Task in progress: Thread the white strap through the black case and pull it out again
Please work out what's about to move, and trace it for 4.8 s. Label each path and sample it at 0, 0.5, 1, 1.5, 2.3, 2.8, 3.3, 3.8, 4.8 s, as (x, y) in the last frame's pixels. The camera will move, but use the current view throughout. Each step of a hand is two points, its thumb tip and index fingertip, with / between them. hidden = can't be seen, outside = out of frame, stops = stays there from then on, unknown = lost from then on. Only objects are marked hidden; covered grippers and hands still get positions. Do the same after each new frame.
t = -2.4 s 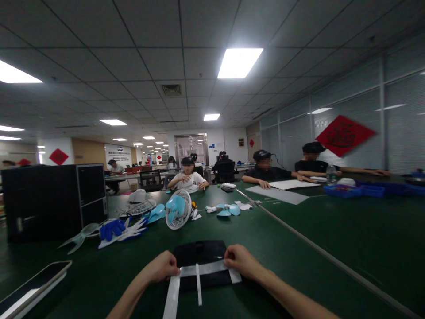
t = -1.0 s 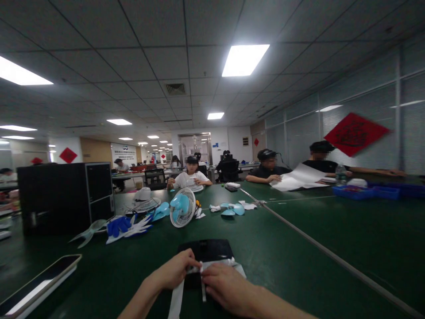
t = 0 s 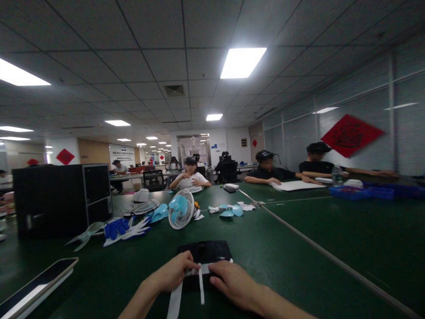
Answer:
flat black case: (203, 261) (203, 261) (203, 261) (203, 261) (203, 265) (204, 266) (282, 259) (317, 267) (327, 265)
white branched strap: (201, 269) (201, 270) (200, 269) (201, 270) (201, 269) (202, 271) (267, 247) (296, 256) (301, 257)
left hand: (187, 273)/(202, 274) (184, 274)/(193, 277) (176, 275)/(186, 273) (174, 278)/(185, 272) (160, 252)/(162, 248) (156, 254)/(155, 248) (156, 257)/(155, 253) stops
right hand: (211, 282)/(204, 274) (224, 266)/(224, 276) (231, 267)/(226, 274) (235, 270)/(226, 275) (211, 254)/(204, 245) (206, 249)/(202, 247) (281, 236)/(280, 237) (321, 251)/(323, 256) (342, 288)/(334, 282)

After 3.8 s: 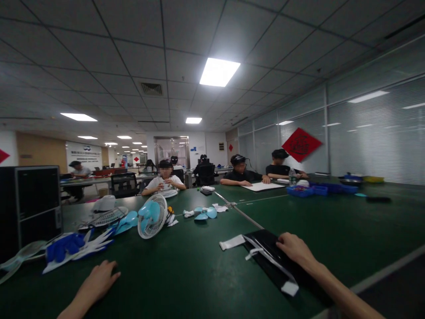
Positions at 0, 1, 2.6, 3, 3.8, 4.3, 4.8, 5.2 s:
flat black case: (274, 257) (280, 254) (280, 254) (278, 257) (265, 245) (193, 270) (176, 279) (176, 278)
white branched strap: (259, 250) (262, 251) (230, 230) stops
left hand: (118, 273)/(116, 268) (118, 275)/(116, 269) (118, 274)/(117, 267) (118, 274)/(117, 268) (120, 272)/(119, 268) (120, 273)/(119, 269) (147, 269)/(145, 255) (157, 277)/(156, 259)
right hand: (278, 242)/(279, 246) (291, 273)/(286, 268) (234, 231)/(232, 230) (273, 237)/(277, 238) (268, 226)/(268, 227) (194, 248)/(192, 246) (182, 260)/(178, 248) (199, 268)/(196, 246)

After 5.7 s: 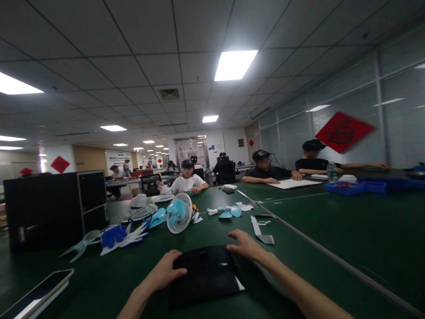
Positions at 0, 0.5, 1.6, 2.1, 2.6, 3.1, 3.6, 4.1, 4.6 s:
white branched strap: (257, 229) (256, 228) (247, 209) (201, 237) (201, 255) (202, 278) stops
left hand: (185, 270)/(183, 254) (185, 270)/(183, 254) (180, 252)/(179, 243) (172, 233)/(183, 238) (185, 258)/(184, 262) (183, 282)/(180, 285) (184, 284)/(179, 286) (183, 285)/(190, 275) (187, 282)/(204, 281)
right hand: (229, 247)/(228, 236) (256, 239)/(259, 230) (255, 216)/(253, 219) (230, 245)/(230, 249) (231, 252)/(231, 254) (232, 268)/(230, 270) (231, 268)/(229, 268) (231, 271)/(229, 267) (220, 293)/(214, 293)

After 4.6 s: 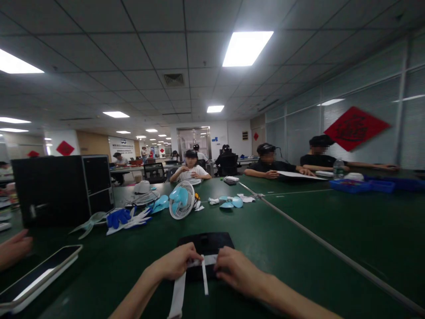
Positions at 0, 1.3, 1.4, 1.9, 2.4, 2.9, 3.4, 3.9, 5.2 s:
left hand: (188, 264)/(205, 264) (190, 263)/(204, 262) (190, 262)/(204, 263) (194, 262)/(205, 265) (201, 262)/(205, 264) (199, 262)/(204, 265) (199, 262)/(204, 267) (192, 264)/(197, 268) (185, 271)/(193, 264)
right hand: (221, 276)/(215, 275) (209, 285)/(206, 289) (210, 278)/(205, 282) (206, 290)/(208, 296) (205, 292)/(203, 292) (207, 302)/(199, 283) (211, 274)/(202, 270) (233, 265)/(224, 267) (235, 269)/(227, 267)

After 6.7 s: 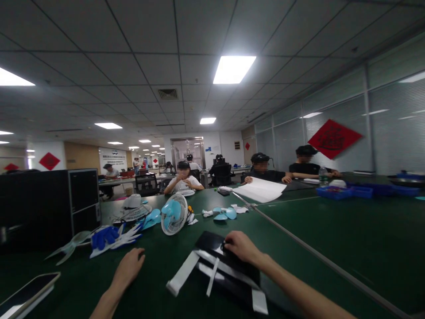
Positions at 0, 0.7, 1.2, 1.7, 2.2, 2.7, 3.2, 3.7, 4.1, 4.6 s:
flat black case: (226, 269) (311, 269) (315, 265) (315, 265) (315, 265) (315, 265) (315, 265) (306, 267) (287, 248) (216, 273)
white branched strap: (218, 262) (290, 258) (293, 260) (293, 259) (272, 233) (250, 231) (244, 237) stops
left hand: (143, 254)/(144, 251) (141, 260)/(141, 257) (142, 261)/(142, 258) (143, 261)/(143, 258) (143, 262)/(144, 258) (143, 263)/(144, 258) (144, 263)/(145, 258) (144, 264)/(145, 258) (145, 263)/(146, 259) (153, 258)/(153, 254)
right hand: (227, 245)/(225, 244) (307, 249)/(308, 251) (333, 281)/(340, 290) (333, 289)/(328, 282) (302, 250)/(300, 254) (258, 232)/(253, 231) (270, 234)/(269, 233) (307, 247)/(307, 250) (293, 230)/(292, 230) (213, 253)/(211, 250)

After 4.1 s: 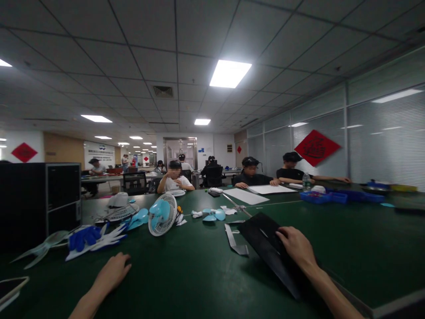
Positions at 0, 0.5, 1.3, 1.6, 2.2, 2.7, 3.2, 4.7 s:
flat black case: (271, 248) (202, 273) (185, 279) (183, 280) stops
white branched strap: (231, 238) (231, 238) (231, 238) (231, 238) (231, 233) (239, 217) (186, 242) (180, 283)
left hand: (129, 265)/(130, 260) (137, 259)/(137, 255) (167, 272)/(165, 256) (162, 274)/(161, 257) (161, 274)/(161, 257) (162, 274)/(161, 257) (150, 234)/(159, 236) (160, 288)/(152, 293)
right hand: (277, 231)/(277, 232) (200, 253)/(198, 250) (209, 266)/(208, 252) (204, 269)/(204, 255) (234, 246)/(233, 241) (246, 223)/(242, 223) (213, 246)/(212, 248) (212, 276)/(207, 274)

